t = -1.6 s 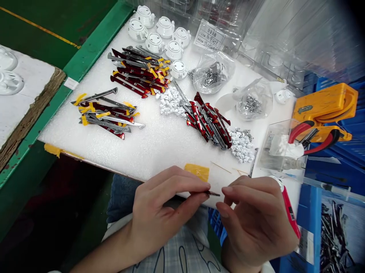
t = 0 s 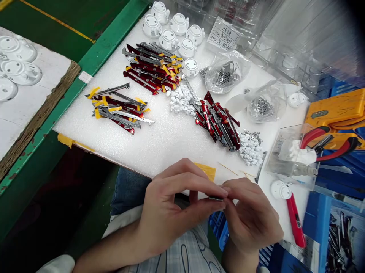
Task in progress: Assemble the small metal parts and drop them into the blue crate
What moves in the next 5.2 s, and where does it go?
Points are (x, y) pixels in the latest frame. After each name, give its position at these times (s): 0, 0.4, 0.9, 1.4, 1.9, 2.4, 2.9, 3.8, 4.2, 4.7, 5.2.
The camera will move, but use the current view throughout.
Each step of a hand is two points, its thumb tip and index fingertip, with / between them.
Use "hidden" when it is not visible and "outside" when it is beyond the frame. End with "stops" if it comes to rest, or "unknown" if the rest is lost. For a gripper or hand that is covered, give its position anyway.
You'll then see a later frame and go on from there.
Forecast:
slim red and chrome metal part: (216, 199) (229, 205) hidden hidden hidden hidden hidden hidden hidden hidden hidden
slim red and chrome metal part: hidden hidden hidden hidden (209, 116) (214, 181) (222, 194) (219, 193) (213, 198) (209, 202) (207, 199)
left hand: (231, 194)/(231, 204) (235, 202)/(234, 202) (190, 158)/(203, 164) (195, 120)/(204, 120) (210, 120)/(210, 126) (205, 172)/(218, 181) (217, 189)/(223, 190) (215, 191)/(225, 194) (220, 196)/(222, 203) (224, 201)/(222, 210) (198, 189)/(191, 202)
right hand: (219, 192)/(221, 193) (227, 202)/(224, 201) unknown

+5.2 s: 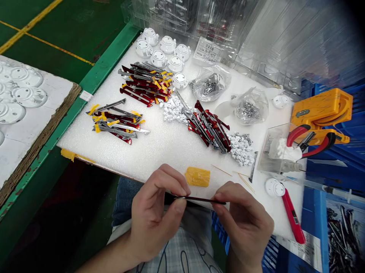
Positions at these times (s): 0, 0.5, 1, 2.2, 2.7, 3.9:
slim red and chrome metal part: (200, 199) (207, 204) (207, 203) (206, 209) (207, 209) (201, 204)
left hand: (188, 191)/(184, 203) (203, 200)/(210, 207) (198, 198)/(208, 204) (207, 206)/(212, 212) (211, 205)/(215, 213) (208, 201)/(209, 211)
right hand: (211, 200)/(213, 202) (211, 206)/(219, 193) (214, 204)/(218, 202) (206, 208)/(210, 205) (213, 208)/(213, 208) (205, 203)/(207, 203)

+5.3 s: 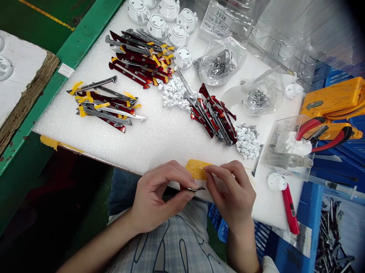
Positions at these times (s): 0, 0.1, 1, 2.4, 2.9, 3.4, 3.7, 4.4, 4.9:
slim red and chrome metal part: (192, 190) (191, 190) (193, 187) (194, 185) (199, 183) (195, 184) stops
wooden toothpick: (205, 170) (205, 170) (205, 189) (222, 164) stops
long thin metal needle tool: hidden hidden hidden hidden (332, 167) (297, 202) (258, 191) (253, 190) (249, 187)
right hand: (210, 170)/(204, 171) (209, 171)/(204, 172) (214, 185)/(208, 190) (247, 165)/(248, 162) (337, 161)/(329, 168) (321, 205)/(287, 173) (290, 190)/(270, 183) (295, 190)/(281, 187) (286, 182)/(274, 184)

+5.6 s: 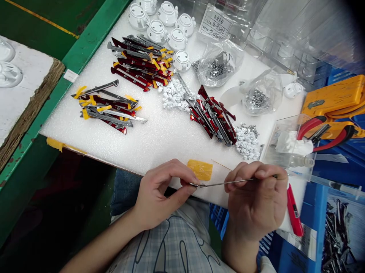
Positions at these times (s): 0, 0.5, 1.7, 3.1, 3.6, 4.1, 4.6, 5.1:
slim red and chrome metal part: (194, 185) (194, 184) (200, 199) (206, 205) (204, 203) (204, 206) (345, 246) hidden
long thin metal needle tool: (241, 180) (243, 191) (250, 224) (265, 227) (245, 224) (260, 225) hidden hidden
left hand: (198, 182)/(199, 189) (198, 181)/(197, 189) (209, 196)/(205, 205) (209, 202)/(209, 213) (206, 198)/(211, 209) (207, 203)/(213, 213) (205, 197)/(220, 191) (205, 194)/(229, 204)
right hand: (269, 175)/(259, 180) (271, 193)/(269, 196) (210, 202)/(212, 202) (230, 194)/(224, 194) (214, 200)/(208, 210) (227, 205)/(222, 212) (334, 247)/(329, 249) unknown

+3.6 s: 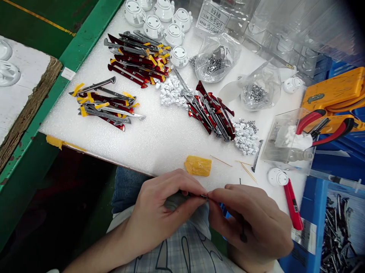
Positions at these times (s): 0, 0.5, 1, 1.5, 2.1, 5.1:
slim red and chrome metal part: (202, 196) (201, 200) (343, 237) hidden hidden hidden
long thin metal needle tool: (242, 216) (257, 217) hidden hidden (247, 221) hidden
left hand: (204, 192)/(209, 203) (205, 197)/(210, 206) (204, 191)/(218, 185) (203, 189)/(227, 198) (204, 202)/(219, 213) unknown
right hand: (212, 194)/(206, 203) (224, 198)/(220, 206) (332, 239)/(327, 241) unknown

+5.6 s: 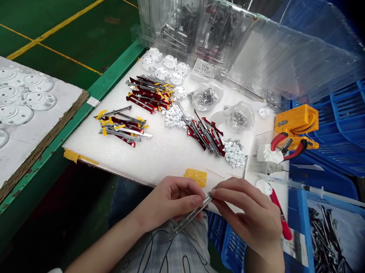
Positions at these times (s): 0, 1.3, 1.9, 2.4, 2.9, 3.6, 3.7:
slim red and chrome metal part: (191, 215) (203, 203) (199, 209) (203, 214) (210, 206) (207, 203) (206, 205)
left hand: (216, 204)/(203, 209) (219, 207)/(204, 212) (210, 210)/(210, 213) (206, 210)/(208, 221) (205, 217)/(203, 222) (202, 203)/(208, 207) (203, 205)/(208, 206)
right hand: (215, 195)/(207, 198) (209, 215)/(205, 202) (209, 210)/(210, 210) (209, 212)/(210, 212) (213, 201)/(214, 192) (207, 201)/(211, 199) (207, 204)/(208, 202)

